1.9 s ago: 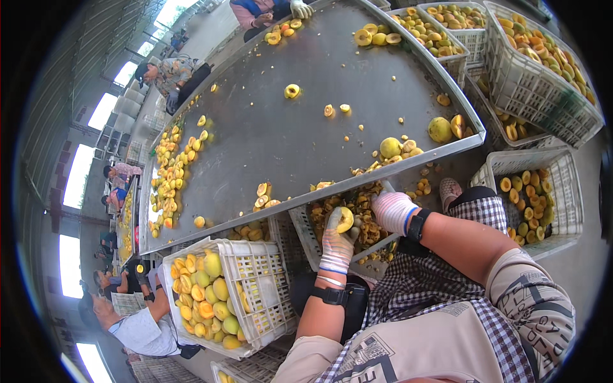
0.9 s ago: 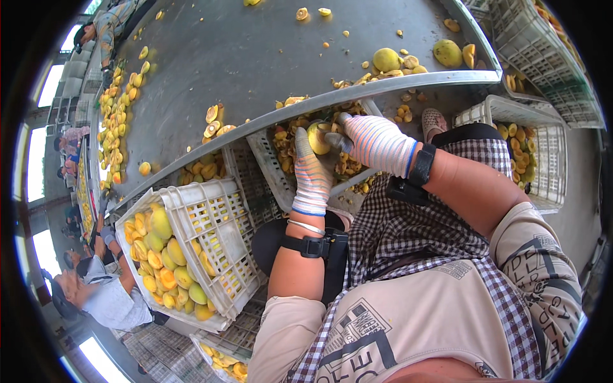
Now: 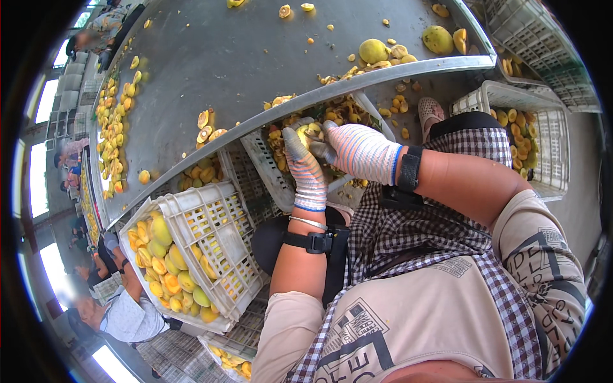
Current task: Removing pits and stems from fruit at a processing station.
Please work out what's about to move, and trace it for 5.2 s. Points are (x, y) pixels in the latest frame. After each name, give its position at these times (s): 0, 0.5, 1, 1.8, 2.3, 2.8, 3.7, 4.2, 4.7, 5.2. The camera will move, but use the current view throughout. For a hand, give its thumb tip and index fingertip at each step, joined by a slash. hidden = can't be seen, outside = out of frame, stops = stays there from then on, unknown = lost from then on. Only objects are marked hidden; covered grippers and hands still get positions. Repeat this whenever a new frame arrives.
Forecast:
pitting knife with wooden handle: (321, 135) (322, 135) (321, 139) (323, 139) (327, 135) (330, 132) hidden hidden hidden (420, 70)
yellow peach half: (308, 136) (309, 138) (311, 138) (312, 134) (313, 134) (312, 145) (549, 124) hidden hidden hidden
left hand: (283, 129)/(308, 120) (284, 123)/(309, 119) (288, 125)/(312, 121) (295, 124)/(309, 119) (292, 127)/(314, 121) (299, 135)/(297, 124) (391, 84)/(365, 59) (315, 136)/(314, 125) (314, 96)/(295, 76) outside
right hand: (324, 151)/(333, 135) (323, 151)/(336, 141) (328, 158)/(337, 145) (321, 156)/(331, 147) (313, 145)/(332, 170) (357, 148)/(354, 137) (342, 132)/(341, 126) (358, 147)/(354, 144) (373, 147)/(367, 141) (431, 98)/(430, 90)

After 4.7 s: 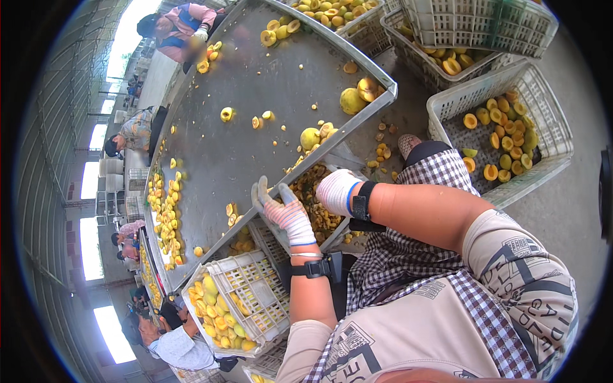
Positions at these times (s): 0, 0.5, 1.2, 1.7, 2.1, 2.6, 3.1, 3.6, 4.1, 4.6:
pitting knife with wooden handle: hidden (330, 143) (312, 87) (313, 64) (308, 91) (320, 110) (302, 127) (281, 183) (276, 190) (276, 189)
large yellow peach half: hidden hidden hidden hidden hidden (286, 123) (265, 157) (238, 214) stops
peach half with green leaves: (294, 26) (294, 26) (294, 26) (291, 35) (307, 70) (317, 114) stops
greenish peach half: hidden hidden hidden hidden (300, 59) (304, 107) stops
golden peach half: hidden hidden hidden hidden (293, 76) (306, 128) stops
left hand: (286, 183)/(268, 174) (275, 98)/(268, 92) (287, 34)/(265, 27) (285, 30)/(278, 24) (306, 66)/(299, 55) (284, 116)/(272, 104) (281, 151)/(266, 143) (264, 199)/(266, 188) (262, 194)/(268, 185) (266, 199)/(265, 183)
right hand: (340, 204)/(338, 201) (342, 161)/(347, 153) (301, 86)/(300, 98) (306, 66)/(302, 67) (298, 91)/(296, 103) (309, 118)/(307, 126) (292, 139)/(301, 134) (272, 198)/(282, 181) (278, 206)/(275, 183) (271, 213)/(274, 196)

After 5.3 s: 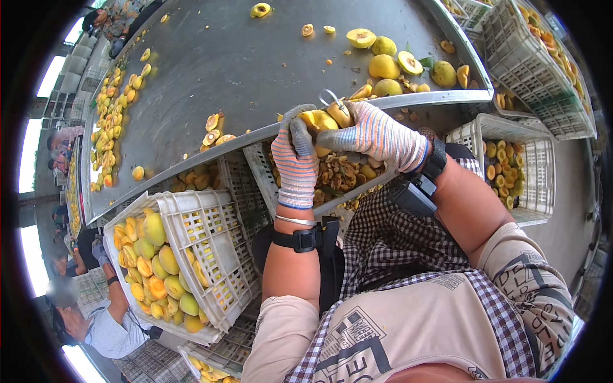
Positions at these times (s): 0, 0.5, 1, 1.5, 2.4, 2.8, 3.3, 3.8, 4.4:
pitting knife with wooden handle: (337, 112) (334, 121) (336, 119) (337, 120) (341, 116) (349, 102) (339, 97) (317, 119) (319, 126)
large yellow peach half: (318, 127) (321, 131) (326, 131) (330, 131) (333, 127) (327, 126) (303, 126) (307, 121) (322, 114)
left hand: (309, 119)/(312, 110) (311, 121)/(317, 114) (306, 121)/(315, 115) (312, 121)/(319, 114) (297, 119)/(315, 109) (287, 127)/(301, 109) (286, 118)/(302, 106) (281, 122)/(291, 100) (292, 130)/(291, 105)
right hand: (322, 145)/(323, 131) (318, 149)/(318, 130) (322, 148)/(322, 134) (322, 150)/(328, 129) (326, 145)/(325, 126) (332, 127)/(333, 120) (331, 115)/(334, 105) (327, 137)/(339, 126) (325, 148)/(334, 131)

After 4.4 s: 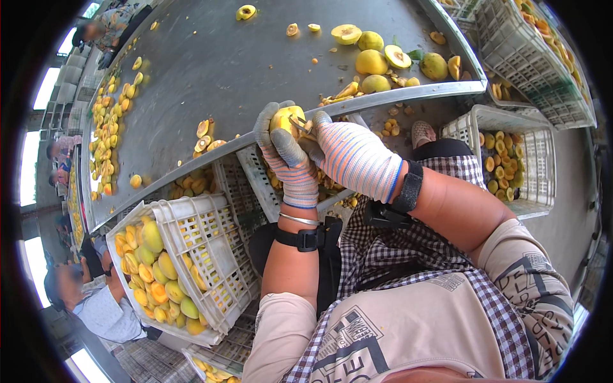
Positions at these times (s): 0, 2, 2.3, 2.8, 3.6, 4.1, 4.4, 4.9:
large yellow peach half: (288, 124) (297, 125) (292, 129) (296, 123) (296, 123) (297, 123) (303, 121) (302, 117)
left hand: (275, 135)/(276, 108) (280, 130)/(287, 111) (284, 133)/(284, 113) (267, 115)/(294, 105) (266, 119)/(291, 104) (272, 112)/(297, 105) (275, 106)/(303, 105) (275, 106)/(302, 100)
right hand: (312, 149)/(321, 132) (304, 140)/(313, 134) (308, 146)/(313, 137) (303, 142)/(319, 135) (302, 146)/(313, 141) (302, 149)/(313, 144) (302, 146)/(311, 145) (298, 129)/(303, 156)

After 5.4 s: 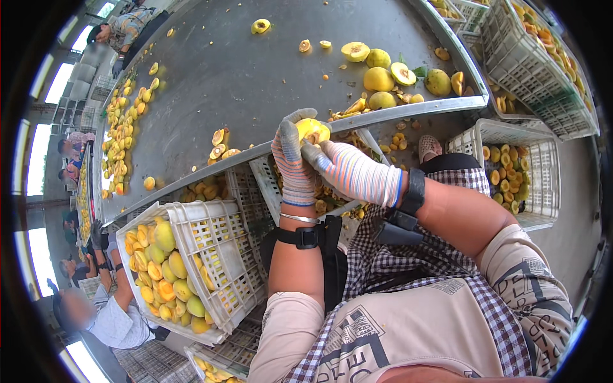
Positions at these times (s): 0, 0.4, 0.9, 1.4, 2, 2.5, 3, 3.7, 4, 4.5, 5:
pitting knife with wooden handle: (318, 146) (322, 150) (327, 155) hidden hidden hidden hidden (335, 133) (334, 118) (331, 102) (333, 103)
large yellow peach half: (312, 132) (316, 133) (321, 143) (280, 168) (532, 145) hidden hidden hidden hidden hidden hidden
peach half with green leaves: (403, 74) (403, 74) (403, 74) (403, 74) (403, 74) (403, 74) (375, 72) (289, 147) (305, 130) (310, 116) (314, 115)
left hand: (285, 124)/(312, 116) (288, 124)/(312, 114) (304, 129)/(322, 129) (255, 151)/(280, 146) (488, 142)/(460, 88) (389, 75)/(369, 57) (368, 67)/(357, 60) (291, 141)/(279, 123) (313, 136)/(300, 117) (309, 118)/(299, 109) (317, 118)/(299, 111)
right hand: (303, 151)/(312, 164) (315, 138)/(323, 174) (329, 174)/(339, 162) (352, 173)/(349, 160) (345, 184)/(343, 178) (352, 181)/(341, 177) (362, 183)/(359, 173) (327, 150)/(329, 149) (319, 142)/(318, 120) (320, 121)/(319, 106) (327, 121)/(328, 101)

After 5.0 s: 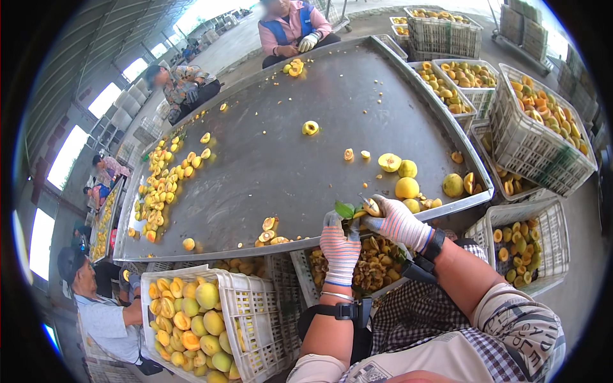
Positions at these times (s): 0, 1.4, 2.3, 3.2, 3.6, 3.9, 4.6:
pitting knife with wooden handle: (371, 207) (373, 205) (375, 201) (377, 205) (384, 205) (393, 198) (391, 197)
left hand: (357, 219)/(343, 212) (360, 222)/(359, 217) (360, 217)/(348, 204) (349, 212)/(342, 200) (369, 211)/(364, 207) (371, 205)/(365, 204) (374, 210)/(358, 198)
right hand: (365, 222)/(366, 204) (368, 217)/(370, 207) (367, 216)/(367, 203) (368, 218)/(367, 209) (373, 219)/(370, 207) (385, 213)/(381, 199) (385, 210)/(380, 199)

